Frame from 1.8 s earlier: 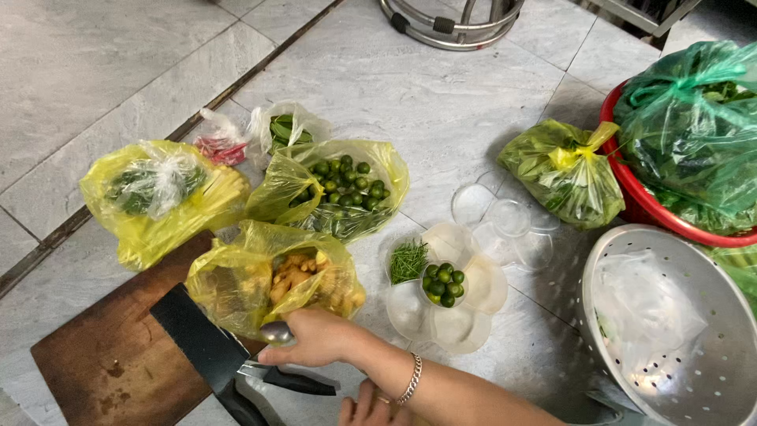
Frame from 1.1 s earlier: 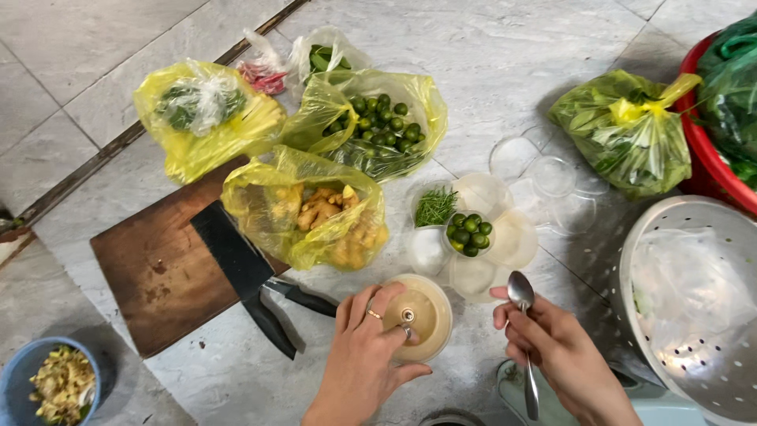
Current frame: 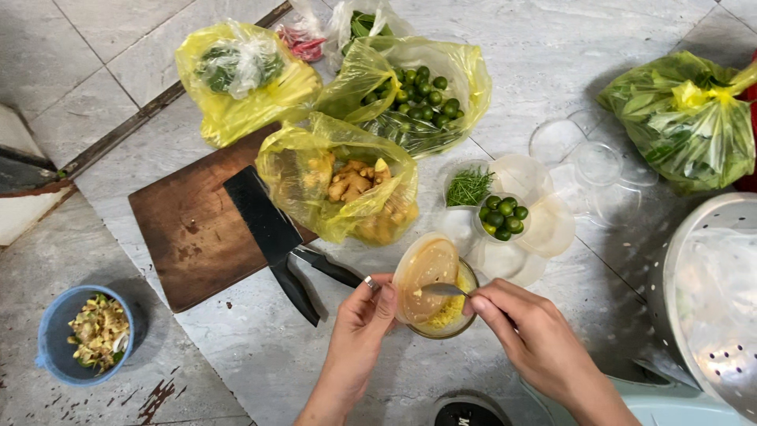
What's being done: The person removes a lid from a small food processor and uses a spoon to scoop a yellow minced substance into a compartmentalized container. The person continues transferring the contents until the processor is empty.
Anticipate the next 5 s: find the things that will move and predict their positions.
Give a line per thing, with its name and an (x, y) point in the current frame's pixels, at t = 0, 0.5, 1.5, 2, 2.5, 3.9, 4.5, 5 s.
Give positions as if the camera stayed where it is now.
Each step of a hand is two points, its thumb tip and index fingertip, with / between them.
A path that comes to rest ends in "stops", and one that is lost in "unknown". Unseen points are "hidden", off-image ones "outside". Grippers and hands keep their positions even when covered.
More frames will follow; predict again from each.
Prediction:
metal spoon: (461, 292) (478, 306) (475, 306) (471, 313) (476, 311) (492, 299) (484, 293) (484, 312)
round translucent processor lid: (426, 278) (432, 275) (425, 272) (433, 277) (414, 296) (417, 297) (431, 309) (427, 294)
left hand: (392, 289)/(407, 286) (398, 284)/(412, 282) (382, 277)/(399, 281) (416, 309)/(417, 294) (386, 302)/(396, 296) (378, 295)/(393, 303) (412, 314)/(418, 310) (398, 305)/(408, 300)
right hand: (476, 304)/(467, 314) (490, 312)/(486, 316) (486, 314)/(482, 316) (481, 323)/(472, 311) (491, 322)/(485, 314) (502, 309)/(492, 300) (505, 302)/(494, 283) (495, 320)/(495, 342)

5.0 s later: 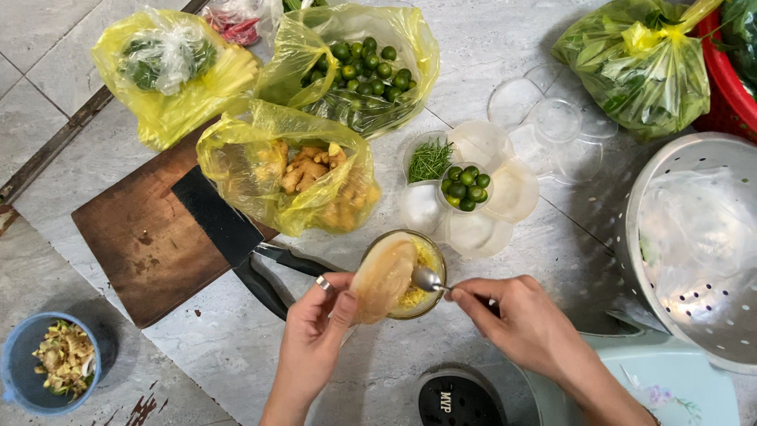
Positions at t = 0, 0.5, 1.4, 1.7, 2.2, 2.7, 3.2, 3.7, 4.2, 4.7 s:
metal spoon: (446, 289) (452, 280) (439, 288) (435, 309) (441, 305) (452, 310) (441, 317) (431, 311) (426, 321) (441, 297)
round translucent processor lid: (383, 279) (373, 274) (382, 275) (387, 276) (382, 275) (362, 264) (354, 260) (360, 264) (361, 265) (301, 255)
left hand: (353, 295)/(367, 288) (324, 280)/(345, 282) (346, 293)/(360, 287) (352, 293)/(367, 289) (344, 292)/(360, 285) (318, 285)/(331, 297) (309, 282)/(324, 279) (317, 279)/(335, 277) (316, 281)/(335, 274) (250, 269)/(275, 258)
right hand: (457, 295)/(460, 317) (462, 290)/(456, 306) (450, 301)/(444, 314) (442, 316)/(438, 345) (447, 309)/(441, 341) (458, 312)/(453, 344) (448, 324)/(445, 350) (445, 321)/(445, 327) (443, 331)/(442, 338) (450, 310)/(455, 324)

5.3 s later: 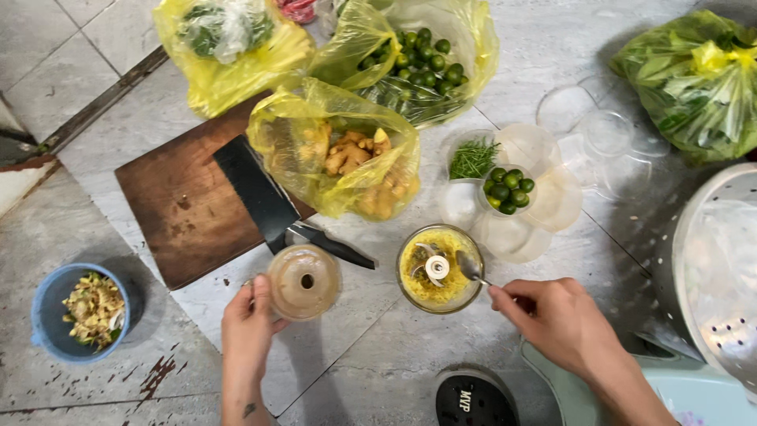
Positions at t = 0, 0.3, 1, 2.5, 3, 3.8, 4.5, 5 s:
metal spoon: (486, 283) (494, 282) (497, 278) (510, 280) (504, 282) (480, 286) (438, 301) (439, 305)
processor blade with cream shaft: (435, 266) (435, 266) (441, 270) (422, 281) (400, 283) (302, 307) (308, 311) (308, 311)
left hand: (262, 278)/(276, 297) (289, 264)/(280, 260) (444, 287)/(430, 269) (407, 317)/(403, 297) (377, 312)/(375, 288) (278, 328)/(277, 294) (446, 308)/(421, 225) (440, 298)/(428, 222)
right hand: (494, 294)/(501, 319) (503, 295)/(495, 318) (513, 301)/(495, 310) (528, 302)/(506, 310) (522, 304)/(502, 313) (501, 312)/(485, 324) (451, 319)/(435, 338) (447, 329)/(444, 351)

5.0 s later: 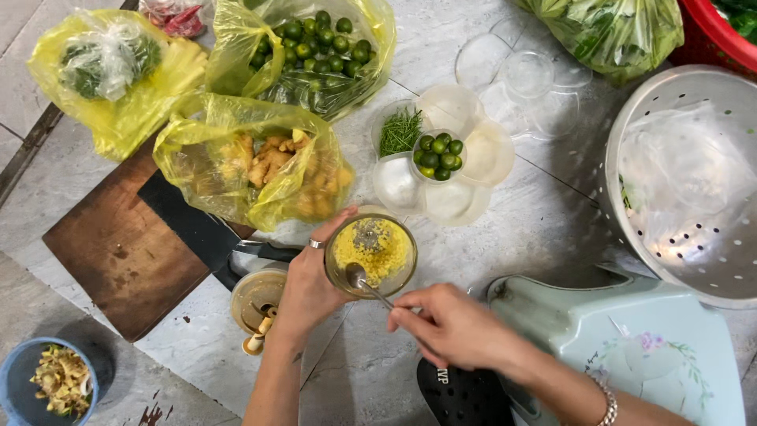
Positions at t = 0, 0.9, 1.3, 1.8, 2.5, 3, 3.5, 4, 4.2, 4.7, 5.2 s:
metal spoon: (378, 295) (412, 290) (414, 290) (435, 255) (436, 266) (433, 248) (433, 245) (382, 262) (385, 273) (394, 249) (386, 278)
clear processor bowl with yellow mince: (370, 256) (383, 265) (383, 262) (389, 254) (395, 250) (397, 252) (392, 250) (390, 245) (388, 247) (389, 248) (395, 258)
left hand: (381, 287)/(347, 215) (382, 287)/(369, 221) (380, 288)/(370, 217) (385, 292)/(368, 210) (391, 289)/(368, 211) (391, 289)/(375, 212) (391, 287)/(370, 208) (393, 278)/(368, 202) (391, 282)/(368, 204) (389, 282)/(370, 200) (391, 284)/(382, 215)
right hand: (390, 317)/(392, 339) (431, 308)/(464, 321) (438, 303)/(470, 311) (456, 271)/(454, 292) (457, 281)/(453, 305) (454, 260)/(452, 279) (455, 255)/(457, 272) (394, 269)/(378, 282) (403, 287)/(394, 309) (411, 263)/(394, 284) (397, 296)/(397, 318)

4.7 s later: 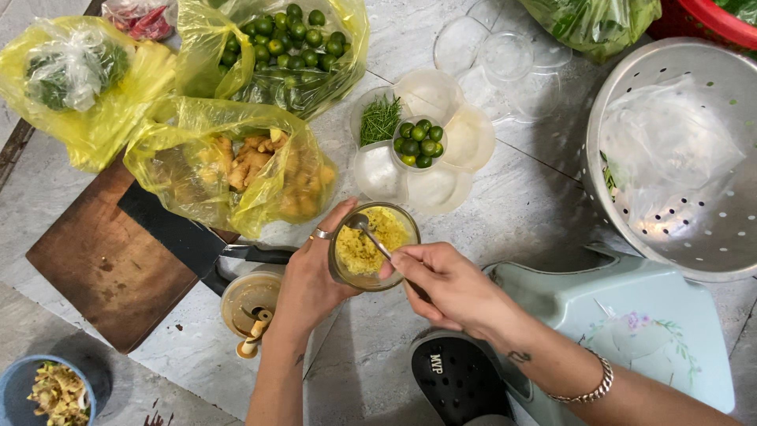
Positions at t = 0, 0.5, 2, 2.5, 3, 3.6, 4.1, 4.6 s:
metal spoon: (380, 245) (374, 275) (380, 260) (399, 235) (394, 242) (426, 230) (416, 242) (391, 256)
left hand: (378, 278)/(353, 197) (379, 281)/(365, 212) (389, 281)/(373, 200) (379, 284)/(377, 206) (382, 284)/(371, 200) (387, 283)/(368, 196) (385, 284)/(362, 199) (384, 276)/(362, 194)
right hand: (397, 258)/(382, 281) (386, 291)/(388, 314) (393, 273)/(371, 289) (433, 248)/(445, 269) (420, 250)/(433, 269) (454, 235)/(462, 260) (425, 251)/(415, 260) (409, 272)/(398, 292)

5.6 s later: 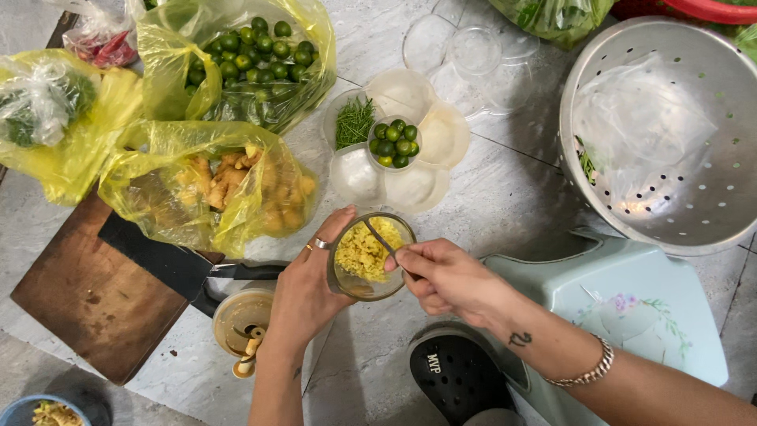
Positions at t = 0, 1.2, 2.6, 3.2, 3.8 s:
metal spoon: (388, 247) (373, 274) (404, 276) (413, 267) (403, 234)
left hand: (374, 286)/(355, 209) (367, 291)/(355, 215) (363, 291)/(357, 218) (360, 294)/(364, 221) (363, 301)/(321, 218)
right hand: (400, 253)/(390, 268) (392, 291)/(373, 302) (432, 277)/(446, 285) (443, 252)/(440, 251) (444, 245)/(436, 230)

